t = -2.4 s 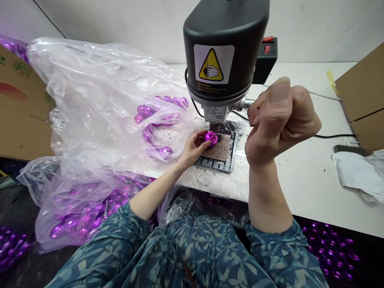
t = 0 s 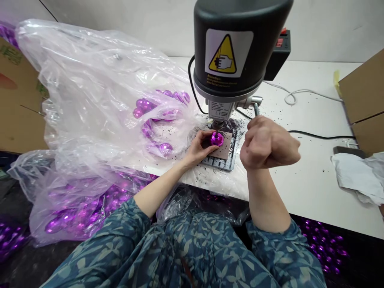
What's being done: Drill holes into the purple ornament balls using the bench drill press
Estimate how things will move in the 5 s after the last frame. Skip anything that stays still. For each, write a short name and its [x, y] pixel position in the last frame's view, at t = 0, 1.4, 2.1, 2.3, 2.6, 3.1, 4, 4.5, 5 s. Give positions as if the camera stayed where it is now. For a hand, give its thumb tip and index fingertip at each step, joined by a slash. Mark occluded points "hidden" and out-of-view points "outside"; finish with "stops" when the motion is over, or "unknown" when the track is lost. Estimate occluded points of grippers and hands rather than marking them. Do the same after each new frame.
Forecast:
drill press feed lever: [257, 110] [254, 100] [257, 103] [259, 103] [259, 102] [261, 102] [256, 111] [259, 104] [253, 102]
purple ornament ball: hidden hidden [204, 140] [207, 138] [212, 137] [217, 140] [217, 140] [212, 150] hidden
right hand: [260, 125]/[260, 151] [308, 60]/[277, 125] [311, 67]/[280, 120] [309, 68]/[281, 119] [302, 74]/[277, 120] [319, 73]/[282, 123] [254, 133]/[252, 151] [308, 41]/[283, 114] [314, 52]/[279, 118]

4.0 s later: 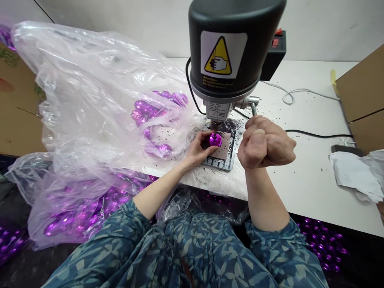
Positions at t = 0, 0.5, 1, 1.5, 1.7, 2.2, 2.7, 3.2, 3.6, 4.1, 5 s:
drill press feed lever: [254, 110] [255, 104] [250, 102] [252, 103] [253, 100] [256, 103] [259, 103] [259, 103] [259, 102] [258, 104] [255, 103]
purple ornament ball: [215, 140] [211, 150] hidden hidden hidden hidden hidden hidden hidden hidden hidden
purple ornament ball: hidden hidden hidden hidden [173, 130] [194, 144] [206, 140] [213, 139] [215, 140] [215, 140] [213, 146]
left hand: [219, 147]/[212, 135] [219, 161]/[210, 148] [209, 189]/[212, 185] unknown
right hand: [252, 133]/[251, 151] [302, 41]/[280, 114] [309, 52]/[276, 118] [307, 56]/[278, 125] [307, 58]/[278, 127] [304, 65]/[277, 119] [302, 76]/[276, 121] [319, 78]/[279, 122] [297, 90]/[274, 132] [276, 105]/[264, 140] [292, 48]/[270, 115]

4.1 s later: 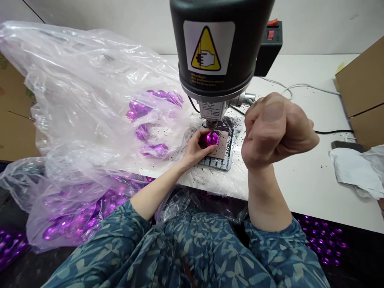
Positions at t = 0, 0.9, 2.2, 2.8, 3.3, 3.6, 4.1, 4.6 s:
purple ornament ball: hidden hidden [166, 129] [205, 153] [199, 160] [197, 139] [207, 137] [211, 140]
left hand: [218, 145]/[211, 133] [216, 154]/[207, 142] [172, 125]/[170, 130] [200, 150]/[207, 146] [195, 156]/[202, 150] [202, 148]/[195, 128] [209, 143]/[206, 127] [214, 149]/[210, 132]

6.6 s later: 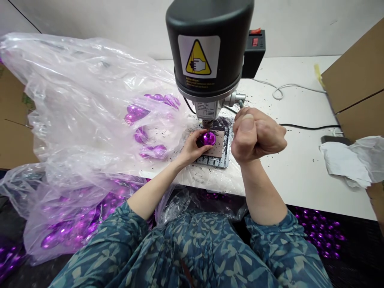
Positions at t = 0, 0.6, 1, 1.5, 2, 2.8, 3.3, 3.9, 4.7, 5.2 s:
drill press feed lever: [241, 105] [239, 98] [238, 102] [233, 97] [237, 96] [240, 98] [240, 99] [243, 98] [240, 102] [240, 106]
purple ornament ball: [209, 139] [208, 138] [220, 202] hidden hidden hidden hidden hidden hidden hidden
purple ornament ball: hidden hidden hidden hidden hidden [198, 137] [199, 136] [208, 137] stops
left hand: [213, 145]/[208, 133] [212, 144]/[207, 131] [217, 211]/[225, 204] [175, 130]/[174, 129] unknown
right hand: [244, 118]/[246, 144] [260, 56]/[251, 113] unknown

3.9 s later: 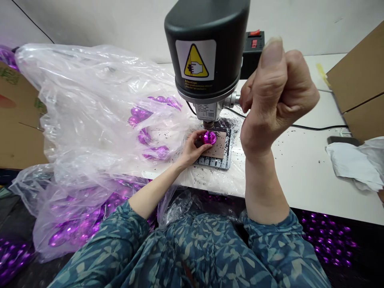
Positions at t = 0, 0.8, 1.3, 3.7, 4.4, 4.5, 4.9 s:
drill press feed lever: [238, 99] [238, 103] [239, 107] [234, 97] stops
purple ornament ball: hidden hidden hidden [172, 132] [192, 143] [199, 143] [197, 133]
left hand: [214, 145]/[206, 132] [214, 147]/[207, 135] [214, 148]/[207, 135] [182, 136]/[175, 128] [185, 133]/[194, 131] [193, 136]/[198, 133] [192, 129]/[194, 126]

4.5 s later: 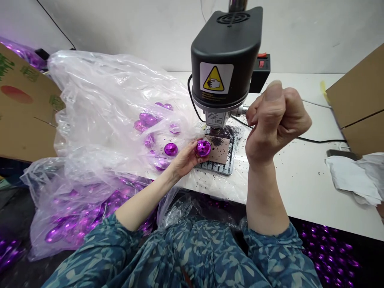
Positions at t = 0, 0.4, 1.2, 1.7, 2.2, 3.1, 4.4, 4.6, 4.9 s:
purple ornament ball: [203, 148] [202, 138] [209, 142] [214, 145] [215, 145] [215, 145] hidden hidden hidden
purple ornament ball: [175, 128] [175, 128] [175, 128] [175, 128] [175, 128] [175, 128] [172, 127] [173, 127] [187, 149]
left hand: [199, 141]/[203, 138] [198, 134]/[199, 132] [212, 146]/[207, 135] [217, 154]/[213, 139] [218, 152]/[211, 141] [218, 152]/[211, 141] [176, 127]/[174, 128] [182, 131]/[177, 133] [186, 149]/[187, 141]
right hand: [277, 81]/[262, 124] [274, 88]/[262, 127] [271, 94]/[265, 128] [279, 98]/[262, 129] [260, 111]/[258, 142] [264, 96]/[255, 134] [280, 60]/[263, 107] [278, 54]/[264, 111] [272, 70]/[266, 114]

